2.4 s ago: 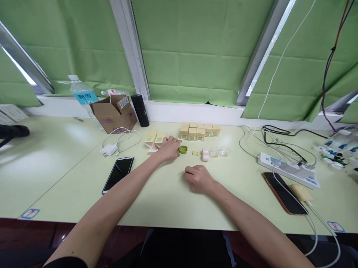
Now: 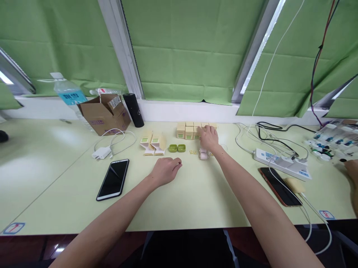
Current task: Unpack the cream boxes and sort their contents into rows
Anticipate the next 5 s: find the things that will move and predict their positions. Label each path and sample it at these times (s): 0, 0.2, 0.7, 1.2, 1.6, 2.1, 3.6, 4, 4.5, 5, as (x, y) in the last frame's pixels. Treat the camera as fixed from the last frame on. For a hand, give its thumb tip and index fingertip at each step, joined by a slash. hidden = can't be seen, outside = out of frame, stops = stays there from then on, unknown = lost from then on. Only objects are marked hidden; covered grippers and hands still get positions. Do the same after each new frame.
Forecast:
tan cream carton with green label: (197, 133) (197, 132) (199, 133) (187, 165) (183, 162) (185, 163) (184, 160) (186, 157) (184, 160) (181, 151)
green plastic jar base: hidden hidden hidden hidden hidden hidden hidden (183, 159) (191, 155) (199, 151)
left hand: (178, 165)/(179, 167) (178, 164)/(179, 167) (175, 158)/(178, 156) (183, 171)/(186, 157) (183, 167)/(184, 156) (177, 166)/(186, 159) (176, 165)/(187, 157) (176, 163)/(185, 149) (178, 165)/(190, 154) (173, 158)/(177, 145)
right hand: (202, 138)/(199, 130) (202, 138)/(199, 131) (202, 139)/(199, 128) (192, 167)/(184, 156) (189, 163)/(189, 150) (188, 166)/(188, 149) (201, 162)/(188, 161) (200, 163)/(192, 166) (190, 160)/(190, 163) (201, 148)/(203, 152)

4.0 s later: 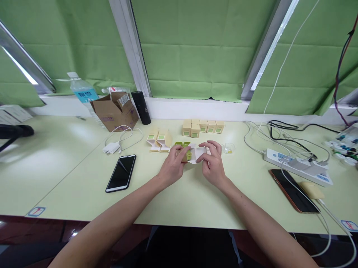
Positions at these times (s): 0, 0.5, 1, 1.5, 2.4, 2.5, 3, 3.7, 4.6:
tan cream carton with green label: (191, 155) (189, 157) (186, 148) (179, 143) (196, 147) stops
green plastic jar base: (189, 156) (196, 153) (205, 148) (196, 162) (198, 164) stops
clear plastic jar cover: hidden hidden (201, 153) (195, 168) hidden hidden hidden hidden hidden
left hand: (182, 161)/(191, 147) (183, 162)/(196, 151) (178, 155)/(183, 143) (178, 146)/(173, 137) (185, 155)/(186, 145) (186, 159)/(185, 145) (190, 160)/(185, 147) (191, 160)/(183, 150) (192, 163)/(184, 148)
right hand: (205, 161)/(197, 164) (195, 158)/(195, 161) (207, 146)/(209, 150) (201, 160)/(199, 161) (199, 150)/(197, 150) (199, 150)/(198, 149) (197, 151)/(197, 148) (191, 156)/(197, 148) (198, 150)/(199, 148)

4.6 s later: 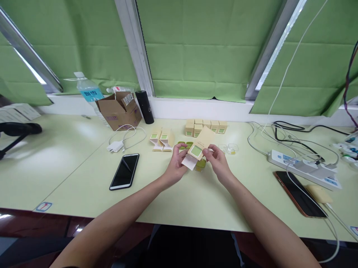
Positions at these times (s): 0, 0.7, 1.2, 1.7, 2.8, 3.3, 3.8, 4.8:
tan cream carton with green label: (199, 147) (200, 146) (197, 150) (198, 149) (194, 154) (161, 145) (153, 157) (150, 147)
left hand: (195, 163)/(187, 148) (191, 159)/(190, 147) (197, 165)/(190, 147) (191, 158)/(188, 147) (188, 150)/(182, 154) (156, 146)/(151, 144) (146, 155)/(143, 147) (170, 157)/(171, 147)
right hand: (201, 150)/(202, 148) (202, 148)/(204, 148) (199, 151)/(203, 149) (202, 149)/(205, 148) (202, 151)/(204, 149) (209, 146)/(207, 147) (207, 148)/(206, 147) (207, 149)/(205, 147)

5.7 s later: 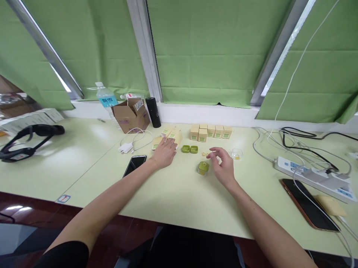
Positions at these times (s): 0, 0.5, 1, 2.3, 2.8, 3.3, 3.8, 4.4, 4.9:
green plastic jar base: (204, 166) (204, 166) (203, 164) (201, 159) (188, 146) (189, 148) (189, 148) (192, 149) (198, 153)
clear plastic jar cover: (202, 172) (202, 172) hidden (203, 167) (202, 163) (227, 150) (224, 149) stops
pale pink cream pod: hidden hidden hidden hidden hidden hidden hidden (193, 155) (204, 156)
left hand: (175, 152)/(177, 146) (184, 153)/(189, 148) (205, 173)/(206, 162) (203, 162)/(203, 153) (191, 149)/(185, 142) (192, 151)/(188, 143) (192, 151)/(188, 143) (194, 151)/(193, 148) (196, 155)/(197, 148)
right hand: (211, 153)/(209, 151) (213, 156)/(210, 156) (206, 165)/(206, 167) (208, 153)/(208, 156) (209, 167)/(206, 169) (235, 143)/(230, 145) (233, 149)/(229, 150) (195, 162)/(193, 153) (202, 160)/(202, 150)

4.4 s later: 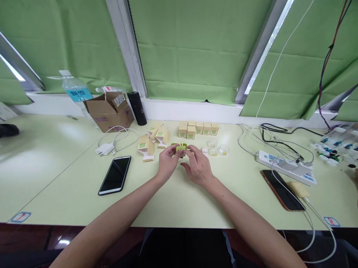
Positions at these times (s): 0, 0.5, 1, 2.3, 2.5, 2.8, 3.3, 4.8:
green plastic jar base: (181, 148) (188, 152) (186, 154) (185, 155) (184, 151) (181, 148) (181, 149) (185, 152)
pale pink cream pod: (181, 153) (192, 155) (189, 155) (190, 153) (202, 145) (207, 144) (205, 143) (203, 145)
left hand: (183, 149)/(181, 147) (184, 154)/(185, 147) (185, 155)/(190, 149) (186, 160)/(188, 150) (183, 157)/(184, 147) (180, 155)/(179, 145) (181, 155)/(180, 145) (183, 157)/(184, 147)
right hand: (184, 160)/(181, 152) (191, 158)/(190, 148) (190, 158)/(186, 151) (192, 157)/(190, 149) (202, 150)/(202, 142) (207, 147)/(208, 142) (205, 144)/(204, 143) (187, 161)/(193, 147)

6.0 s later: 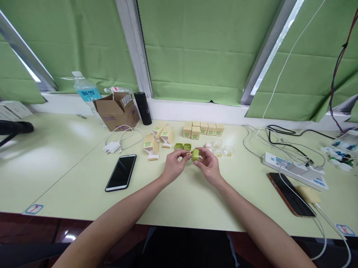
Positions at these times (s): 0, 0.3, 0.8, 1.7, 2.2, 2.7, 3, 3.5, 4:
green plastic jar base: (195, 154) (195, 155) (195, 156) (196, 154) (194, 155) (194, 159) (191, 153) (181, 147) (183, 152)
small yellow plastic piece: (189, 154) (190, 154) hidden hidden hidden hidden (198, 156) (202, 150) (200, 149)
left hand: (190, 154)/(191, 154) (192, 155)/(191, 156) (193, 156)/(192, 158) (194, 158)/(195, 150) (194, 157)/(196, 151) (196, 160)/(201, 155) (191, 154)/(191, 149) (188, 151)/(181, 146) (187, 158)/(183, 155)
right hand: (194, 161)/(196, 150) (193, 161)/(195, 150) (193, 161)/(194, 150) (193, 158)/(197, 151) (201, 157)/(195, 153) (199, 158)/(193, 160) (203, 154)/(200, 156) (205, 148)/(201, 149) (205, 148)/(201, 149)

